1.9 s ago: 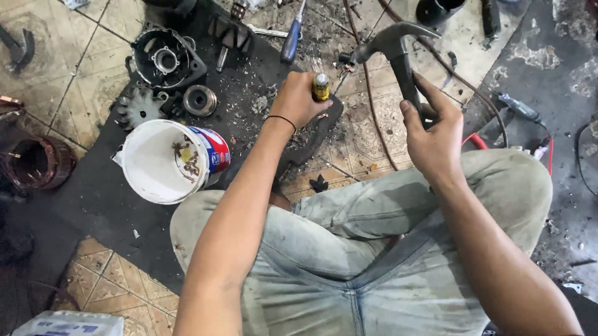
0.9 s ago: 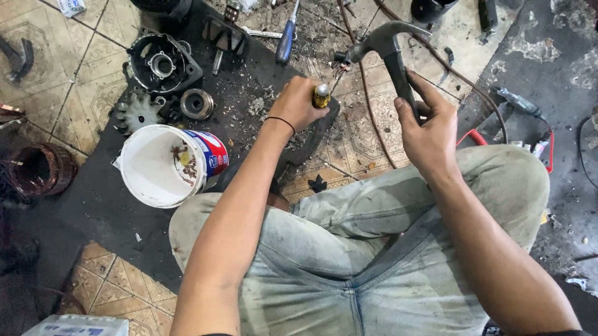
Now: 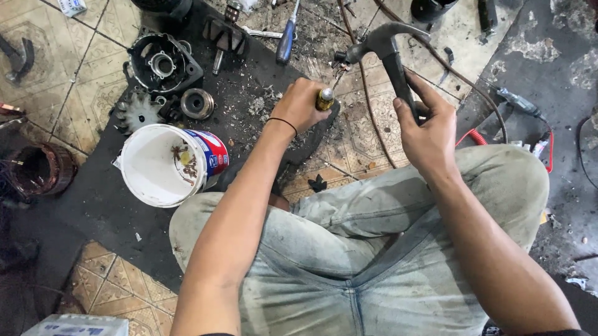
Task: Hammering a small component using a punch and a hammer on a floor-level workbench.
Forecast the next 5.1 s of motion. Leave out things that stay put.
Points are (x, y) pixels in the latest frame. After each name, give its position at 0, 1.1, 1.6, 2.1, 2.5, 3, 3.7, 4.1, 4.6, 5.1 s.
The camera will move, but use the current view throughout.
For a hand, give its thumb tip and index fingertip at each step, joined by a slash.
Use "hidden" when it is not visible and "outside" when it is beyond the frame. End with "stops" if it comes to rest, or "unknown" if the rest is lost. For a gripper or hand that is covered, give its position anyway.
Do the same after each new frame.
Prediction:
claw hammer with dark grip: (398, 77) (389, 85) (394, 83) (394, 84) (390, 86) (373, 112) (384, 105) (406, 103) stops
yellow-handled screwdriver used as a punch: (322, 104) (325, 104) (324, 105) (324, 105) (329, 105) (330, 108) stops
left hand: (328, 112)/(332, 99) (332, 112)/(336, 100) (330, 113)/(334, 99) (332, 113)/(337, 99) (336, 112)/(341, 97) (334, 113)/(337, 100) (336, 116)/(338, 110) (337, 118)/(343, 107) (336, 120)/(347, 98) (336, 120)/(344, 103)
right hand: (400, 102)/(406, 71) (396, 112)/(402, 83) (399, 112)/(407, 81) (401, 111)/(408, 80) (398, 115)/(400, 82) (395, 130)/(383, 104) (404, 140)/(394, 100) (421, 138)/(420, 98) stops

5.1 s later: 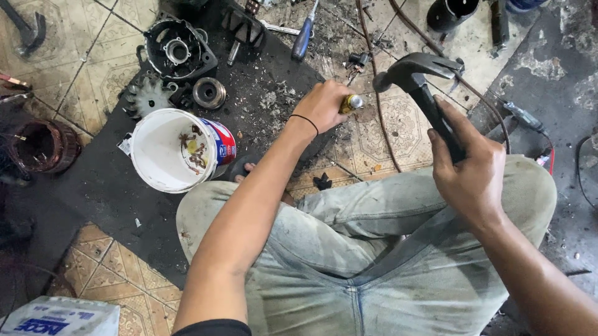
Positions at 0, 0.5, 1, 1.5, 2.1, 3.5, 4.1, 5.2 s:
claw hammer with dark grip: (428, 105) (429, 103) (429, 103) (400, 104) (434, 95) (433, 103) (434, 102) (408, 98)
right hand: (438, 138)/(441, 100) (438, 137)/(443, 99) (429, 137)/(434, 99) (406, 135)/(408, 105) (436, 133)/(445, 89) (439, 139)/(448, 99) (439, 138)/(450, 99) (418, 128)/(422, 91)

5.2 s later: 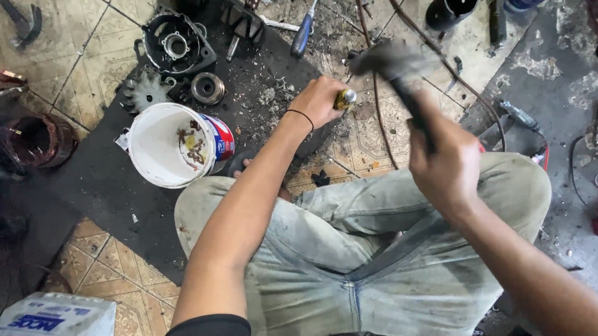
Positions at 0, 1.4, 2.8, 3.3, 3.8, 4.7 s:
claw hammer with dark grip: (406, 97) (384, 109) (398, 121) stops
yellow-handled screwdriver used as a punch: (340, 103) (314, 79) (325, 119) (329, 127) (318, 126) (325, 131)
left hand: (341, 110)/(347, 101) (320, 85)/(322, 75) (353, 124)/(358, 84) (364, 124)/(364, 87) (362, 118)/(360, 90) (360, 125)/(363, 100)
right hand: (415, 126)/(419, 90) (381, 119)/(382, 102) (367, 103)/(361, 96) (364, 105)/(359, 93) (362, 116)/(359, 97) (362, 120)/(360, 104)

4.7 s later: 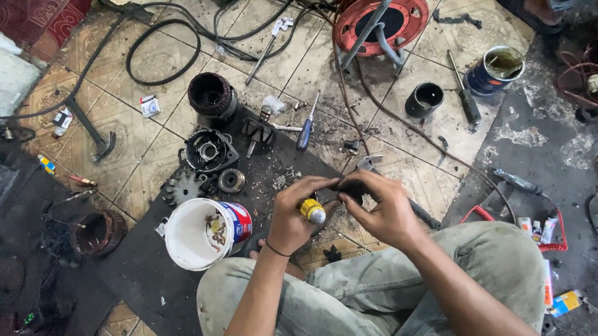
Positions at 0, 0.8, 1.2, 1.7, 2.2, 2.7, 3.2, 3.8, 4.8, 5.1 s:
yellow-handled screwdriver used as a punch: (308, 208) (299, 201) (302, 202) (265, 201) (255, 238) (256, 238) (256, 237) (256, 236) (259, 239) (268, 242)
small copper component: (336, 189) (332, 189) (332, 187) (343, 186) (339, 202) (338, 206) (338, 205) (338, 206) (334, 204) (330, 215)
left hand: (338, 202)/(336, 183) (335, 205)/(332, 182) (336, 197)/(330, 177) (284, 195)/(284, 202) (244, 255)/(247, 252) (247, 253)/(251, 251) (245, 248)/(249, 250) (246, 245)/(249, 247) (265, 253)/(262, 251) (280, 258)/(275, 254)
right hand: (342, 198)/(337, 186) (355, 188)/(349, 184) (333, 204)/(336, 186) (347, 187)/(346, 181) (346, 210)/(339, 200) (343, 212)/(339, 204) (342, 213)/(338, 204) (341, 213)/(338, 204) (341, 216)/(331, 203) (341, 227)/(327, 214)

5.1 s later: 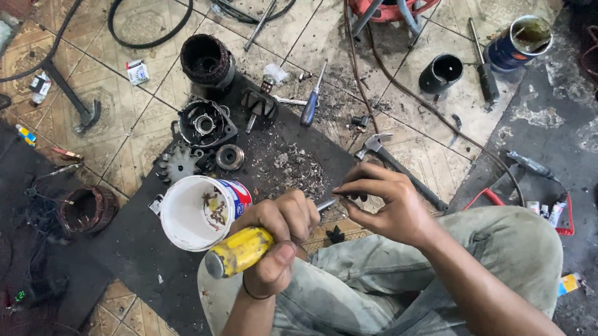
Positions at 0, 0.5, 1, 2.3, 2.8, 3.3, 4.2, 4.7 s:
yellow-handled screwdriver used as a punch: (276, 231) (277, 226) (254, 232) (274, 199) (276, 183) (273, 180) (274, 175) (277, 179)
small copper component: (337, 197) (338, 212) (341, 207) (337, 207) (336, 208) (336, 208) (339, 209) (333, 215)
left hand: (290, 249)/(283, 244) (291, 244)/(281, 239) (254, 249)/(252, 245) (276, 195)/(273, 202) (273, 171)/(269, 183) (263, 163)/(261, 177) (263, 157)/(263, 172) (270, 158)/(268, 176)
right hand: (349, 210)/(335, 195) (350, 222)/(336, 208) (350, 215)/(338, 206) (342, 212)/(329, 205) (340, 213)/(330, 208) (341, 213)/(333, 206) (338, 216)/(336, 214) (336, 219)/(335, 217)

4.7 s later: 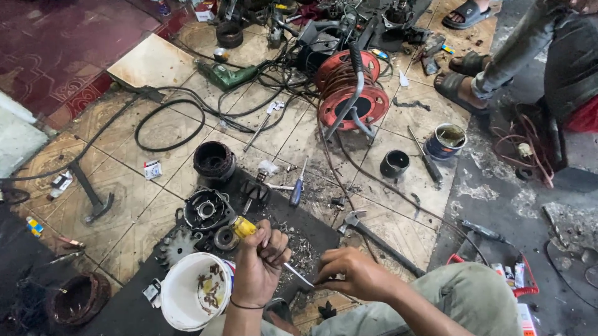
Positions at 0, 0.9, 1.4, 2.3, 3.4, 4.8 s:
yellow-handled screwdriver used as a punch: (267, 248) (262, 248) (262, 243) (253, 241) (349, 233) (258, 222)
left hand: (262, 231)/(260, 246) (254, 231)/(254, 246) (253, 218)/(254, 237) (246, 215)/(246, 221) (367, 230)/(358, 226) (265, 210)/(278, 216)
right hand: (318, 290)/(317, 287) (319, 293)/(317, 290) (317, 284)/(315, 280) (322, 284)/(319, 280) (229, 277)/(229, 269) (343, 258)/(344, 258)

